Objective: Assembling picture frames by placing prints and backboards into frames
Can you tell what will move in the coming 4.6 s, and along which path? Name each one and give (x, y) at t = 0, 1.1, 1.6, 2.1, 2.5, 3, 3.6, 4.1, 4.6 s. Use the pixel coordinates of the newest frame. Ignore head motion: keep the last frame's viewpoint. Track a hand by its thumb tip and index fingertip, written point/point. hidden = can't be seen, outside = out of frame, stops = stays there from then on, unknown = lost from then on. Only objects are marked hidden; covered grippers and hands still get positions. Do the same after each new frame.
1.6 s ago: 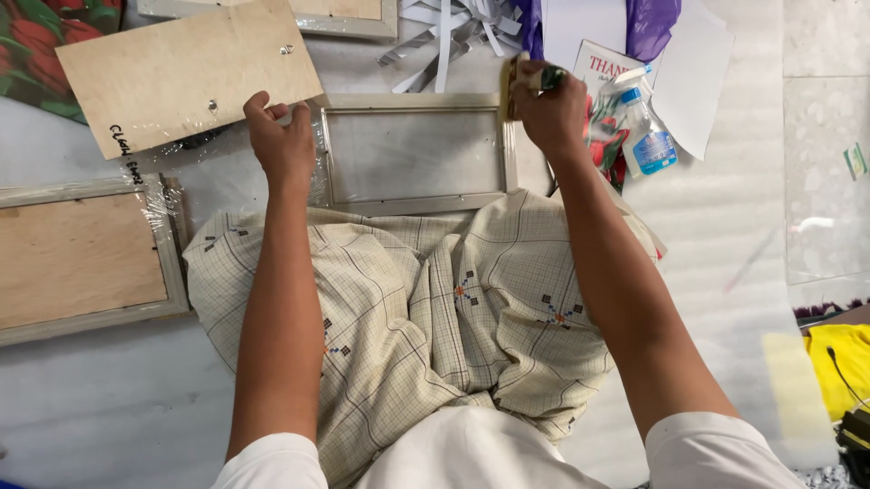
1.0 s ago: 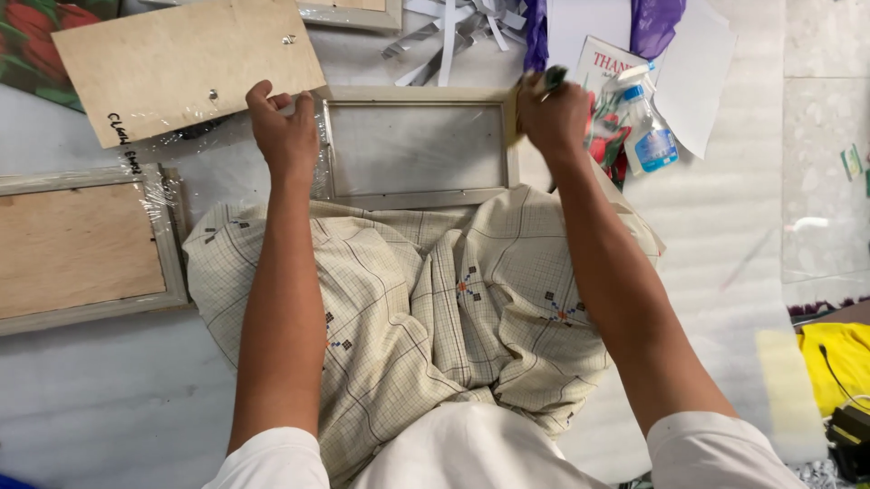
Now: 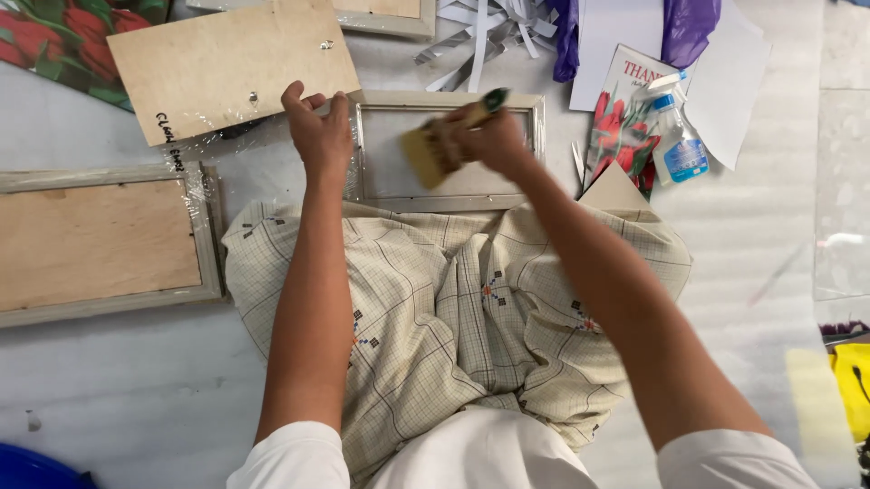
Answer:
wide paintbrush with wooden handle: (450, 139) (476, 138) (506, 113) (575, 52) (578, 29) (585, 25) (558, 42) stops
left hand: (340, 96)/(302, 85) (344, 101)/(304, 89) (342, 99)/(305, 87) (349, 100)/(316, 88) (349, 100)/(319, 87) (349, 102)/(331, 99) (344, 107)/(314, 97) (342, 105)/(314, 95) (343, 100)/(318, 87)
right hand: (451, 132)/(452, 122) (473, 137)/(465, 132) (480, 107)/(485, 110) (552, 54)/(558, 45) (585, 46)/(571, 51) (611, 50)/(607, 55) (621, 154)/(645, 159) (612, 162)/(645, 155) (663, 114)/(669, 116)

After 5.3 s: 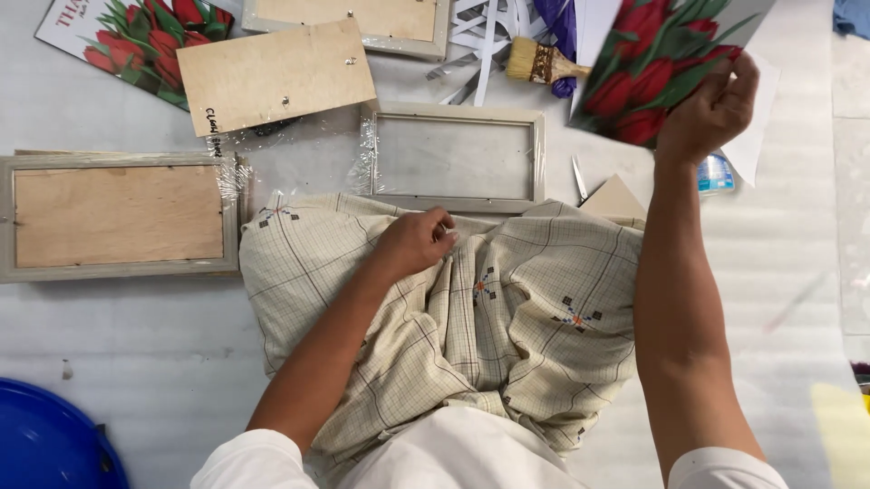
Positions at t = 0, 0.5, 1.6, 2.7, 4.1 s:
narrow red tulip print: (659, 61) (447, 119) (423, 101) (432, 102) (458, 145)
left hand: (454, 234)/(447, 224) (421, 147)/(423, 142) (387, 139)/(388, 123) (389, 135)/(390, 120) (446, 180)/(459, 172)
right hand: (723, 62)/(721, 48) (496, 129)/(496, 113) (474, 155)/(473, 148) (494, 139)/(491, 133) (537, 145)/(537, 132)

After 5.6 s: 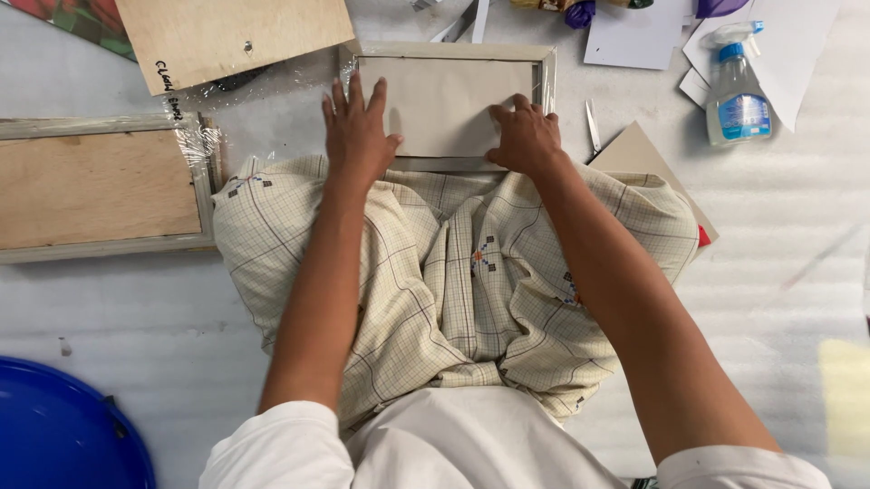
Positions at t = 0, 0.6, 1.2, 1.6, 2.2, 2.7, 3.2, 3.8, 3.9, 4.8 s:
narrow red tulip print: (446, 107) (447, 108) (444, 110) (446, 106) (461, 85) (450, 52) outside outside stops
left hand: (397, 137)/(383, 80) (382, 159)/(394, 116) (396, 156)/(394, 112) (400, 160)/(407, 121) (399, 110)/(396, 107) (387, 109)/(389, 99) (411, 134)/(399, 119) (416, 142)/(406, 130) (416, 142)/(405, 130) (429, 138)/(419, 127)
right hand: (494, 158)/(493, 105) (465, 164)/(467, 110) (459, 151)/(445, 129) (445, 153)/(437, 140) (587, 28)/(593, 18) (494, 88)/(500, 77) (606, 9)/(583, 17) (522, 73)/(519, 72) (509, 88)/(511, 82) (782, 141)/(743, 120)

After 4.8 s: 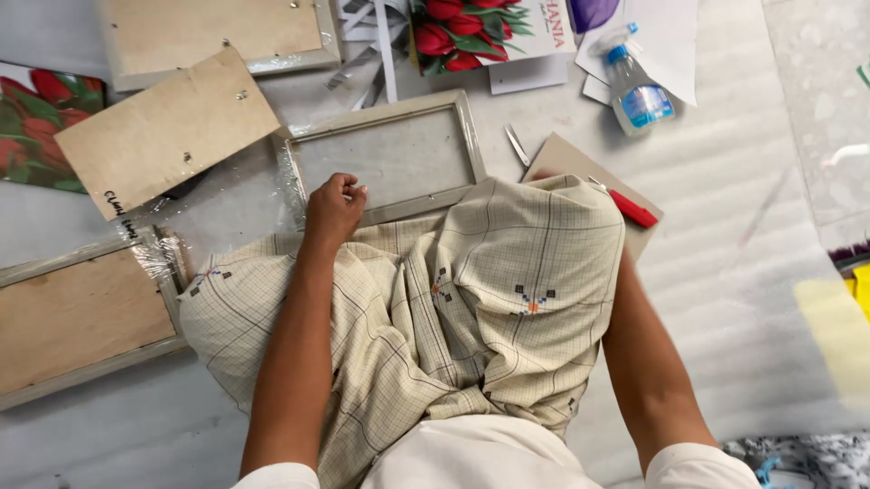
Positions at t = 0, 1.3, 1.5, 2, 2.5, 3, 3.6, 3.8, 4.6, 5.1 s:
red tulip print with dark border: (34, 125) (34, 125) (34, 125) (34, 125) (34, 125) (34, 125) (34, 125) (34, 125) (34, 125) outside
plywood backboard with metal hangers: (169, 133) (169, 133) (169, 133) (169, 133) (176, 131) (167, 121) (141, 116) (130, 107) stops
left hand: (364, 192)/(354, 184) (180, 327)/(184, 322) (162, 326)/(193, 319) (147, 244)/(146, 282) (99, 194)/(109, 197) (70, 177)/(80, 172) (77, 162)/(22, 173) (187, 134)/(148, 116) (30, 164)/(26, 176) (84, 177)/(72, 197)
right hand: (659, 124)/(623, 113) (643, 221)/(625, 213) (643, 221)/(625, 213) (612, 173)/(608, 166) (504, 192)/(512, 187) (504, 192)/(511, 188) (503, 191)/(512, 187) (508, 190)/(515, 186) (488, 197)/(495, 190) (383, 231)/(384, 220)

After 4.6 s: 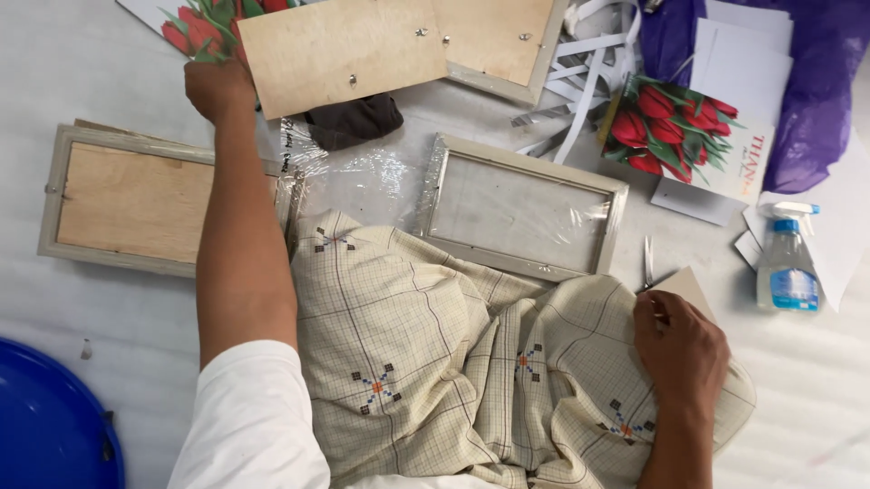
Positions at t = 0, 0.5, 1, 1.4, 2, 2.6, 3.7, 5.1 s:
red tulip print with dark border: (201, 27) (209, 35) (213, 46) (209, 33) (283, 41) (542, 254) (757, 197) (705, 180)
plywood backboard with metal hangers: (344, 54) (344, 54) (344, 54) (344, 54) (344, 54) (344, 54) (344, 54) (433, 77)
left hand: (231, 57)/(221, 66) (261, 87)/(242, 99) (254, 84)/(241, 97) (183, 64)/(197, 65) (214, 96)/(218, 85) (421, 285)/(429, 277) (466, 215)/(462, 210) (395, 131)/(392, 116)
right hand: (642, 298)/(649, 293) (518, 275)/(519, 263) (524, 272)/(526, 261) (527, 273)/(528, 261) (534, 267)/(537, 248) (666, 234)/(655, 230) (794, 239)/(788, 243) (766, 185)/(757, 187)

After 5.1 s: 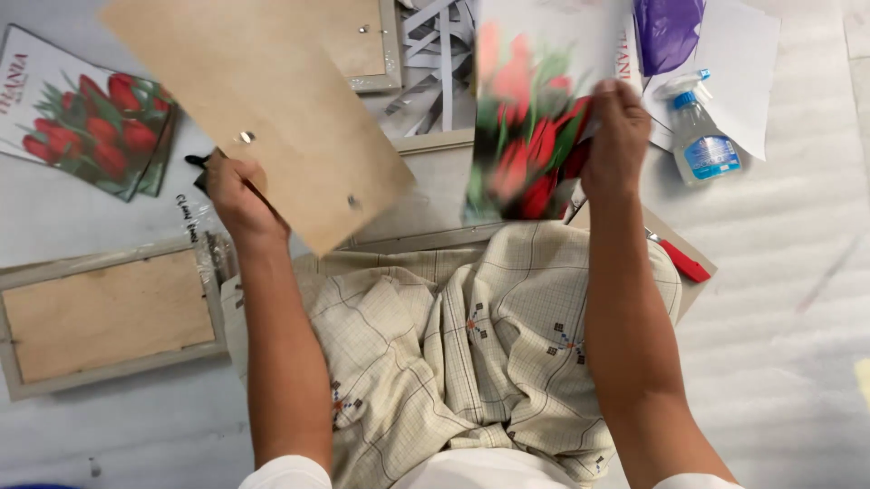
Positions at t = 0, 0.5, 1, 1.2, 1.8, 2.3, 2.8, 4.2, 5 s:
red tulip print with dark border: (546, 102) (692, 92) (591, 148) (499, 211) (451, 291) (433, 269) (435, 275) (423, 204) (419, 203)
plywood backboard with metal hangers: (265, 102) (364, 224) (309, 245) (382, 275) (451, 338) (424, 306) (413, 310) (406, 197) (393, 169)
left hand: (252, 164)/(245, 152) (338, 259)/(328, 229) (282, 276)/(275, 256) (332, 283)/(332, 275) (386, 311)/(355, 257) (387, 276)/(385, 253) (385, 273)/(387, 261) (371, 141)/(366, 140) (361, 151)/(362, 158)
right hand: (605, 85)/(598, 90) (728, 121)/(711, 129) (641, 173)/(633, 173) (550, 191)/(540, 185) (499, 281)/(507, 265) (475, 282)/(489, 259) (474, 285)/(483, 294) (449, 110)/(458, 113) (456, 105)/(463, 113)

